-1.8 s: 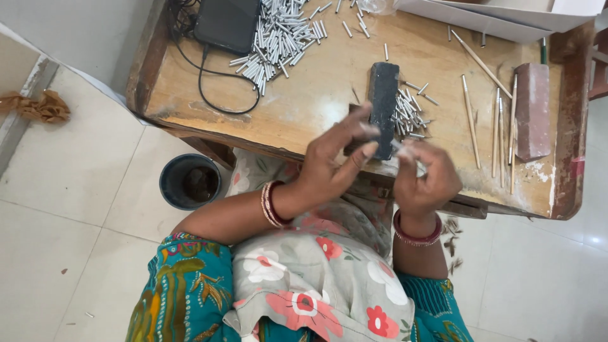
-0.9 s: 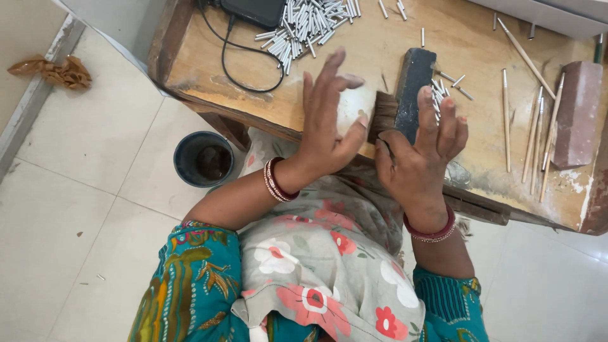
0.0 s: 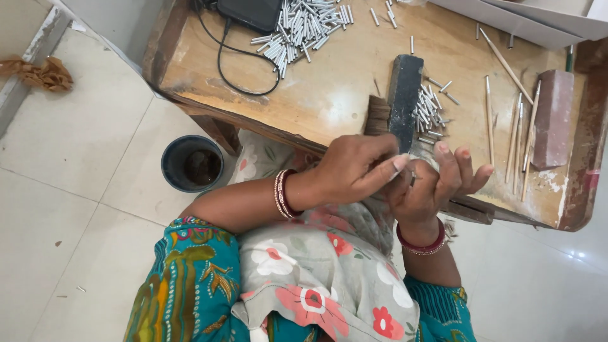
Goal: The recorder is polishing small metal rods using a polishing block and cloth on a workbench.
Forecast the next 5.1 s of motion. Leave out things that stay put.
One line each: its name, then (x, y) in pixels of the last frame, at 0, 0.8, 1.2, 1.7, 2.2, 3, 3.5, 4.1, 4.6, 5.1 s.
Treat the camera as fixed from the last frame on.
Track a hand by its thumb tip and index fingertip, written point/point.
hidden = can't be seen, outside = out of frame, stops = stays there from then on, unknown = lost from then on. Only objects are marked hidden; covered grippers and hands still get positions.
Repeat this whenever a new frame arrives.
small silver metal tube: hidden hidden hidden (418, 165) (417, 177) (413, 182) (410, 180) hidden hidden hidden
small tuft of brown bristles: (412, 177) (441, 183) (445, 178) (428, 173) (425, 184) hidden hidden hidden hidden hidden
left hand: (399, 163)/(387, 161) (339, 57)/(344, 49) (326, 45)/(325, 40) (411, 162)/(412, 158) (403, 168)/(409, 167) (402, 182)/(403, 179) (400, 179)/(404, 177) (374, 171)/(398, 113) (352, 120)/(339, 85) (366, 153)/(365, 145)
right hand: (406, 165)/(416, 167) (431, 182)/(434, 176) (434, 175)/(437, 171) (432, 183)/(429, 174) (430, 193)/(432, 184) (411, 190)/(432, 187) (412, 177)/(421, 183) (397, 157)/(407, 150) (377, 151)/(381, 146) (378, 144)/(382, 146)

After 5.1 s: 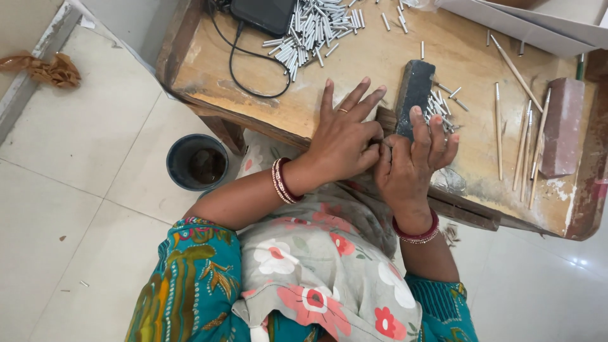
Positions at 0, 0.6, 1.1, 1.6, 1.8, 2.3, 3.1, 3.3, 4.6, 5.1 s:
small silver metal tube: hidden hidden hidden hidden hidden (419, 158) (419, 178) (420, 179) (412, 181) hidden
small tuft of brown bristles: (386, 144) (412, 169) (407, 156) (433, 181) (452, 180) (435, 175) hidden hidden hidden hidden
left hand: (374, 150)/(372, 142) (406, 165)/(395, 165) (401, 157)/(391, 160) (401, 145)/(390, 141) (332, 48)/(340, 36) (417, 161)/(419, 156) (410, 173)/(414, 170) (410, 173)/(411, 173) (402, 178)/(409, 176) (388, 154)/(387, 93)
right hand: (385, 141)/(390, 143) (412, 168)/(415, 163) (397, 181)/(408, 159) (421, 174)/(424, 172) (444, 178)/(445, 171) (437, 180)/(434, 175) (415, 189)/(437, 182) (418, 189)/(439, 185) (415, 179)/(421, 184) (450, 136)/(471, 125)

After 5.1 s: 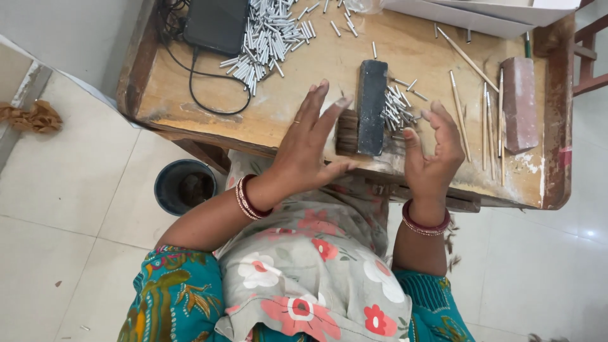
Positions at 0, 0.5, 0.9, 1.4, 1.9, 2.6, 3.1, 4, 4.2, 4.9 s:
small silver metal tube: hidden hidden hidden hidden hidden hidden (394, 132) (387, 170) (386, 174) (386, 178)
small tuft of brown bristles: hidden hidden hidden (365, 138) (373, 157) (420, 174) (404, 165) hidden hidden hidden
left hand: (353, 149)/(340, 91) (354, 134)/(343, 89) (322, 130)/(310, 93) (339, 144)/(336, 137) (366, 161)/(359, 162) (314, 41)/(311, 36) (386, 131)/(392, 122) (377, 167)/(382, 161) (375, 169)/(378, 165) (375, 176)/(382, 173)
right hand: (408, 125)/(426, 112) (367, 151)/(374, 145) (344, 144)/(348, 144) (367, 135)/(374, 133) (371, 161)/(383, 154) (410, 170)/(413, 165) (406, 170)/(406, 164) (383, 174)/(397, 171) (395, 174)/(405, 177) (380, 177)/(395, 177)

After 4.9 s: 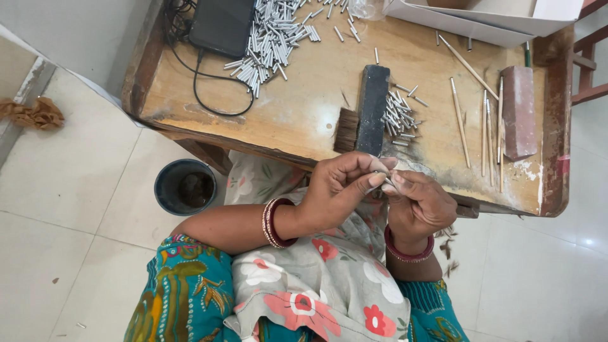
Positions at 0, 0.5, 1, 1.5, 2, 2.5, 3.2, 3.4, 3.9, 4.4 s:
small tuft of brown bristles: hidden hidden hidden hidden (389, 142) (383, 169) (382, 166) (413, 170) (429, 171) (431, 172)
left hand: (377, 179)/(385, 176) (348, 149)/(354, 96) (343, 129)/(332, 88) (340, 151)/(339, 131) (346, 149)/(341, 139) (379, 167)/(370, 169) (383, 165)/(374, 176) (378, 126)/(367, 123) (307, 37)/(299, 35) (320, 78)/(315, 82)
right hand: (383, 181)/(397, 181) (392, 135)/(406, 120) (366, 148)/(377, 144) (351, 144)/(355, 145) (390, 144)/(398, 143) (385, 168)/(385, 161) (383, 167)/(389, 165) (413, 162)/(412, 163) (429, 165)/(431, 166) (428, 168)/(432, 168)

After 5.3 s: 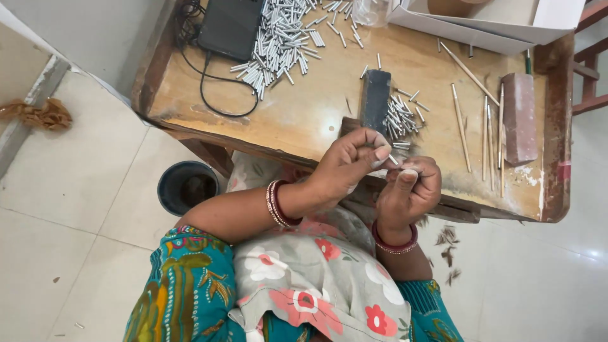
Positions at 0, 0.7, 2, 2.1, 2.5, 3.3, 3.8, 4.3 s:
small silver metal tube: (392, 160) (389, 175) (382, 177) (380, 176) hidden hidden hidden hidden
small tuft of brown bristles: hidden hidden hidden hidden hidden (356, 148) (385, 175) hidden
left hand: (383, 153)/(386, 150) (380, 173)/(383, 167) (375, 179)/(376, 178) (372, 172)/(373, 174) (337, 138)/(341, 99) (342, 153)/(339, 146) (370, 161)/(363, 164) (345, 145)/(345, 151)
right hand: (407, 176)/(405, 169) (387, 176)/(401, 176) (391, 180)/(397, 186) (390, 174)/(393, 178) (371, 154)/(384, 148) (353, 146)/(357, 143) (379, 170)/(386, 166) (404, 163)/(405, 161)

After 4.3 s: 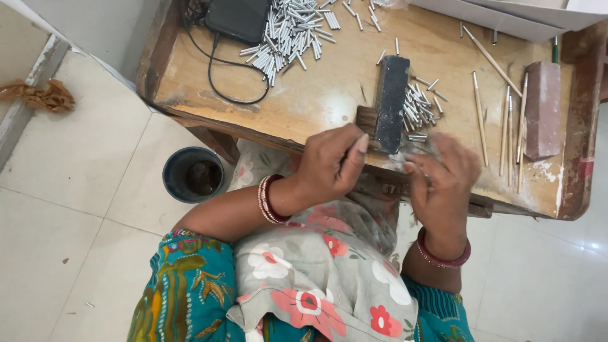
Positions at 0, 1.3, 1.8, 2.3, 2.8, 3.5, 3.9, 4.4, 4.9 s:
small silver metal tube: hidden (403, 125) (400, 161) (400, 165) (399, 172) (392, 170) hidden hidden hidden
left hand: (360, 137)/(360, 143) (393, 132)/(394, 128) (387, 151)/(393, 150) (387, 160)/(392, 157) (391, 166)/(393, 163) (385, 168)/(386, 168) (364, 157)/(370, 96) (360, 126)/(344, 82) (352, 149)/(349, 138)
right hand: (419, 157)/(420, 154) (412, 166)/(413, 160) (416, 176)/(418, 168) (393, 181)/(417, 168) (405, 167)/(411, 169) (402, 168)/(405, 175) (413, 123)/(423, 115) (371, 154)/(381, 151) (363, 141)/(367, 142)

